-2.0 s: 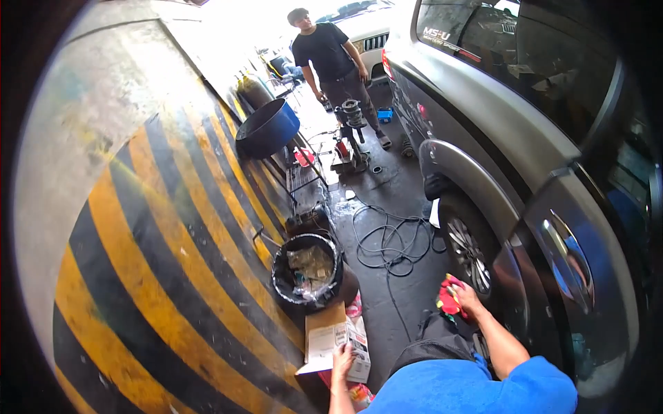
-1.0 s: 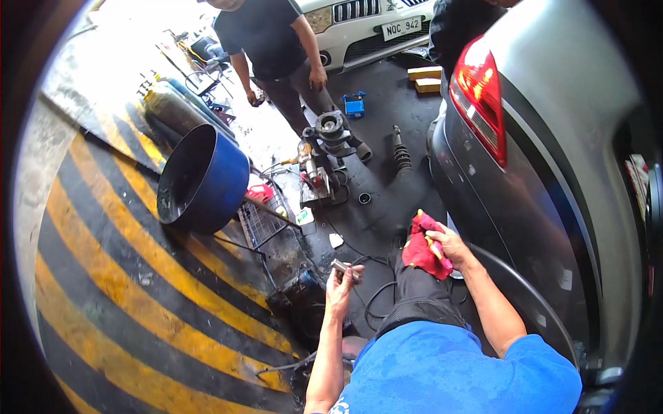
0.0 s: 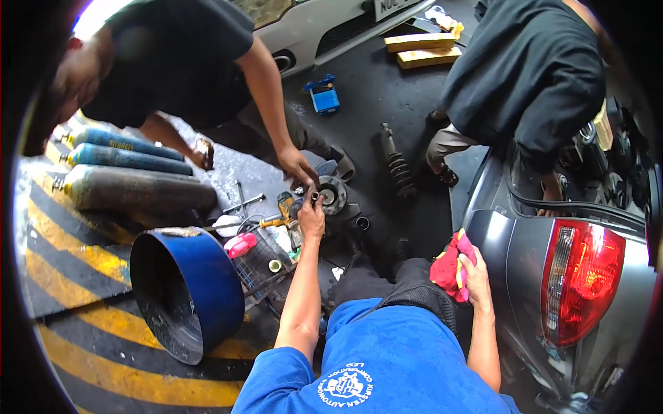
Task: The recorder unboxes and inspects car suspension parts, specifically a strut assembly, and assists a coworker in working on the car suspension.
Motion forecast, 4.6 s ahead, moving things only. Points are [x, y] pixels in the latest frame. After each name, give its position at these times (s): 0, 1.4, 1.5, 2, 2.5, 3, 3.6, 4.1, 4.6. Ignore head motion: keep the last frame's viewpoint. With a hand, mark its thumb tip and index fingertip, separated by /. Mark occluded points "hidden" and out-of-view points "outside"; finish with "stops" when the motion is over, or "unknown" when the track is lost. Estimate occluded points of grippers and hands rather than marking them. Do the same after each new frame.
red and yellow cloth: [451, 268] hidden hidden hidden hidden [484, 312] [478, 288] [474, 304] [454, 310]
metal wrench socket: [315, 197] hidden hidden hidden hidden [223, 320] stops
left hand: [319, 198]/[314, 192] [332, 322]/[337, 325] [331, 330]/[338, 331] [333, 340]/[342, 340] [342, 375]/[350, 370] [332, 313]/[334, 314] [350, 331]/[350, 333] [350, 316]/[349, 317] [347, 313]/[345, 315]
right hand: [461, 254]/[460, 241] [456, 335]/[453, 324] [457, 330]/[455, 318] [457, 311]/[455, 305] [462, 346]/[460, 341] [476, 294]/[477, 289] [484, 263]/[481, 261] [497, 263]/[482, 267] [479, 287]/[463, 285]

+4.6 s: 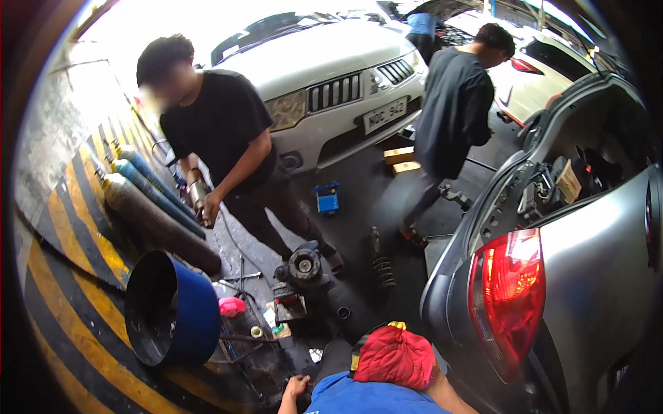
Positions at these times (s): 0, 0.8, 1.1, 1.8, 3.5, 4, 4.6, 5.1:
red and yellow cloth: [395, 355] [416, 344] [417, 339] [414, 341] [407, 336] stops
right hand: [418, 333]/[404, 333] [429, 319]/[415, 318] [425, 318]/[416, 316] [408, 337]/[410, 328] [403, 338]/[407, 328] stops

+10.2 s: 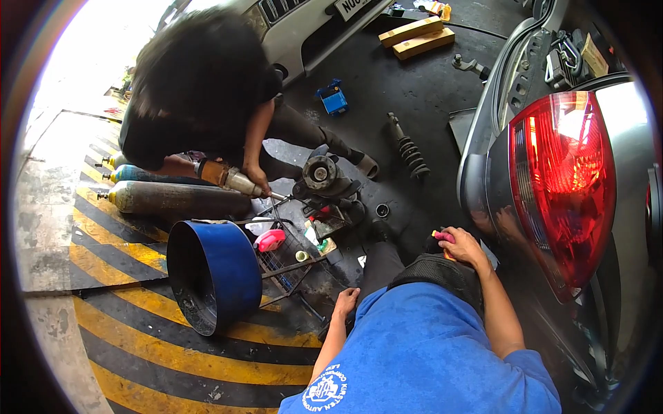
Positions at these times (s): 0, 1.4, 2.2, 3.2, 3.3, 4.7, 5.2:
red and yellow cloth: [444, 238] [439, 239] [435, 165] [411, 64] [409, 62] [307, 3] outside
left hand: [360, 287]/[358, 289] [360, 289]/[359, 290] [370, 272]/[374, 275] [429, 166]/[444, 179] [432, 164]/[446, 177] [424, 50]/[422, 61] unknown
right hand: [441, 244]/[444, 233] [427, 237]/[428, 225] [420, 154]/[427, 156] [396, 60]/[399, 62] [394, 57]/[397, 60] outside/[293, 12] outside

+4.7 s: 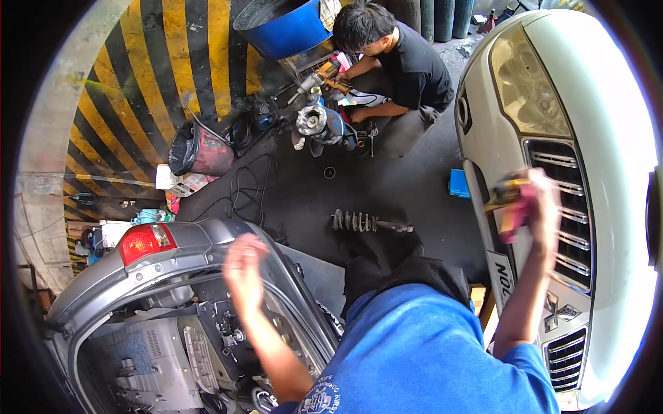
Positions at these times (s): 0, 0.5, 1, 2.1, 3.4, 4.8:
red and yellow cloth: [513, 204] [585, 258] [625, 302] [467, 261] [498, 261] [500, 263]
right hand: [535, 175]/[515, 174] [633, 300]/[634, 287] [633, 271]/[631, 241] [455, 241]/[462, 248] [470, 236]/[476, 236] [467, 238]/[474, 238]

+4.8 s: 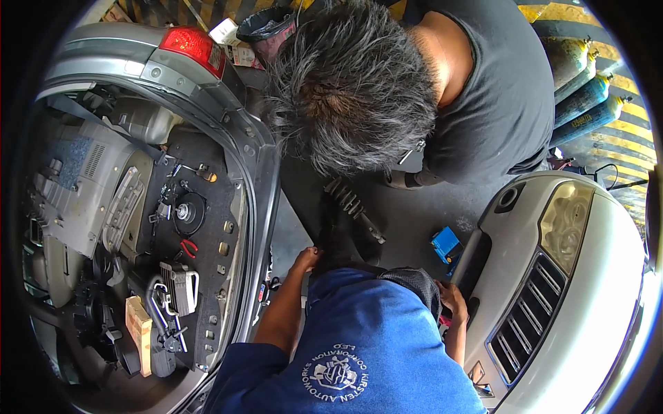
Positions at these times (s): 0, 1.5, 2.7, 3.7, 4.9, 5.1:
red and yellow cloth: [443, 319] [437, 284] [400, 228] [393, 226] [394, 221] [393, 220]
left hand: [324, 250]/[318, 253] [258, 210]/[244, 201] [253, 172]/[228, 175] [236, 169]/[213, 165] [243, 172]/[223, 168] unknown
right hand: [435, 281]/[437, 286] [432, 261]/[431, 269] [400, 216]/[403, 218] [394, 214]/[397, 215] [394, 207]/[398, 210] [393, 207]/[397, 209]

